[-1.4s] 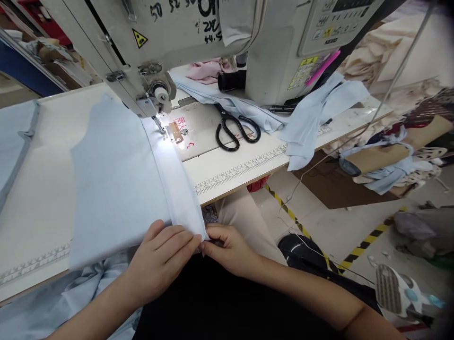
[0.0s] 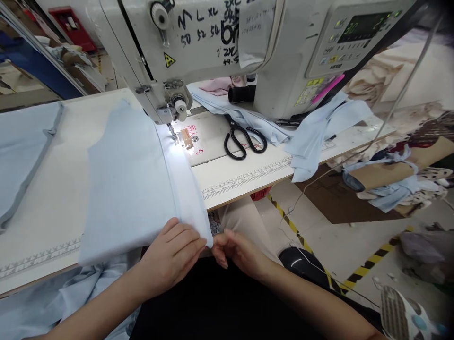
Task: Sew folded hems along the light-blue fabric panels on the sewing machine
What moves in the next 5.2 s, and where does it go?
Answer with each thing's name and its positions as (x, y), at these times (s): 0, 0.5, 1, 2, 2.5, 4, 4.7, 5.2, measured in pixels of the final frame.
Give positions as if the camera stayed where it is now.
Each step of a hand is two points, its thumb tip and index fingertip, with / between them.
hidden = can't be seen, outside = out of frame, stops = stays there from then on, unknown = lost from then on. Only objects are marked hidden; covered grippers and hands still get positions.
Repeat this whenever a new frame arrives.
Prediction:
light-blue fabric panel: (138, 189) (130, 175) (131, 176) (121, 152) (123, 130) (119, 129) (112, 117) (113, 149)
left hand: (197, 243)/(205, 243) (175, 202)/(184, 190) (176, 200)/(184, 182) (167, 173)/(175, 159) (161, 152)/(167, 139) (165, 159)/(177, 159) (144, 135)/(153, 132) (109, 159)/(99, 174)
right hand: (223, 229)/(215, 255) (206, 239)/(198, 244) (198, 241)/(193, 247) (188, 183)/(184, 194) (182, 160)/(179, 169) (187, 160)/(178, 160) (185, 149)/(180, 145) (188, 146)/(183, 144)

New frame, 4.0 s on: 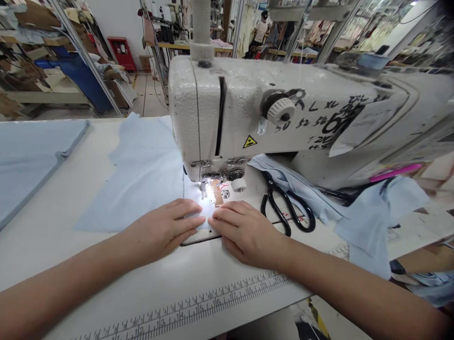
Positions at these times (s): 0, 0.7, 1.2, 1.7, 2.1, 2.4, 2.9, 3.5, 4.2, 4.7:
light-blue fabric panel: (149, 179) (144, 165) (132, 196) (192, 307) (155, 302) (170, 298) (178, 281) (182, 273) (175, 282) (171, 274)
left hand: (195, 227)/(208, 224) (176, 189)/(184, 183) (125, 214)/(105, 227) (198, 256)/(201, 224) (184, 252)/(199, 219) (199, 243)/(203, 215) (199, 235)/(206, 211) (197, 233)/(206, 209) (195, 233)/(205, 215) (194, 214)/(203, 196)
right hand: (223, 232)/(209, 226) (221, 215)/(214, 205) (227, 213)/(218, 205) (211, 243)/(203, 218) (213, 239)/(206, 220) (210, 244)/(203, 219) (214, 232)/(209, 209) (214, 234)/(207, 208) (214, 241)/(207, 217) (211, 228)/(207, 202)

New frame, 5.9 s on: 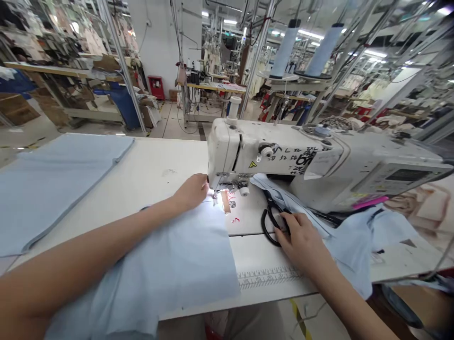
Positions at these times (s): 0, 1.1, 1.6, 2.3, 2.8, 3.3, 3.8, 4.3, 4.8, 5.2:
black scissors: (274, 214) outside outside outside (284, 302) (291, 248) stops
light-blue fabric panel: (62, 184) (62, 184) (62, 184) (62, 184) (62, 184) (62, 184) (62, 184) (62, 184) (62, 184) (33, 196)
right hand: (279, 227)/(280, 215) outside outside outside outside/(297, 326) (256, 333)/(251, 308) outside outside (209, 318)/(207, 314) (209, 330)/(205, 312)

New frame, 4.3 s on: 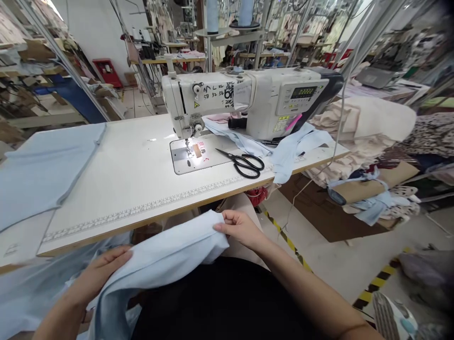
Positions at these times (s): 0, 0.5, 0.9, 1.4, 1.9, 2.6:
light-blue fabric panel: (167, 257) (182, 256) (178, 256) stops
light-blue fabric panel: (51, 170) (51, 170) outside outside outside (40, 208)
left hand: (140, 247)/(141, 256) (151, 246)/(149, 246) (32, 205)/(34, 207) (33, 203)/(32, 202) (20, 196)/(18, 194) (135, 214)/(136, 223)
right hand: (211, 224)/(217, 227) (205, 232)/(204, 231) (206, 236)/(202, 231) (206, 237)/(202, 231) (206, 237)/(202, 231) (142, 215)/(136, 230)

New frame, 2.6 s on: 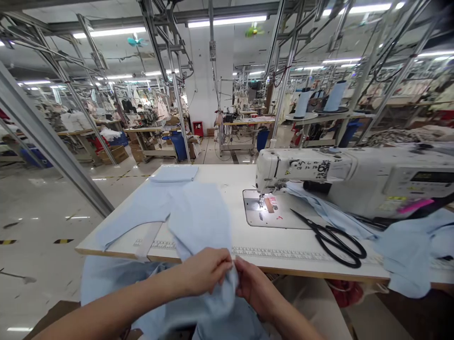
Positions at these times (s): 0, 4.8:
light-blue fabric panel: (202, 231) (248, 244)
left hand: (226, 252)/(223, 262) (274, 295)/(259, 246)

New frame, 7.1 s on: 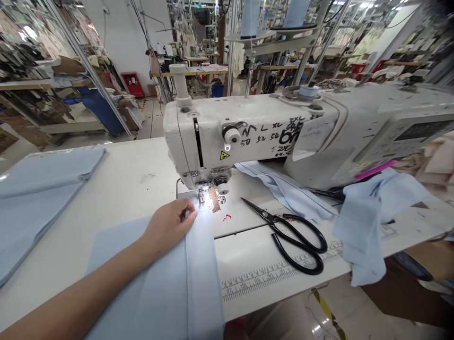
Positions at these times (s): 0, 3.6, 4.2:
light-blue fabric panel: (152, 279) (143, 283) (139, 298)
light-blue fabric strip: (203, 279) (204, 267) (212, 295)
left hand: (195, 212)/(191, 217) outside (201, 314)/(221, 310)

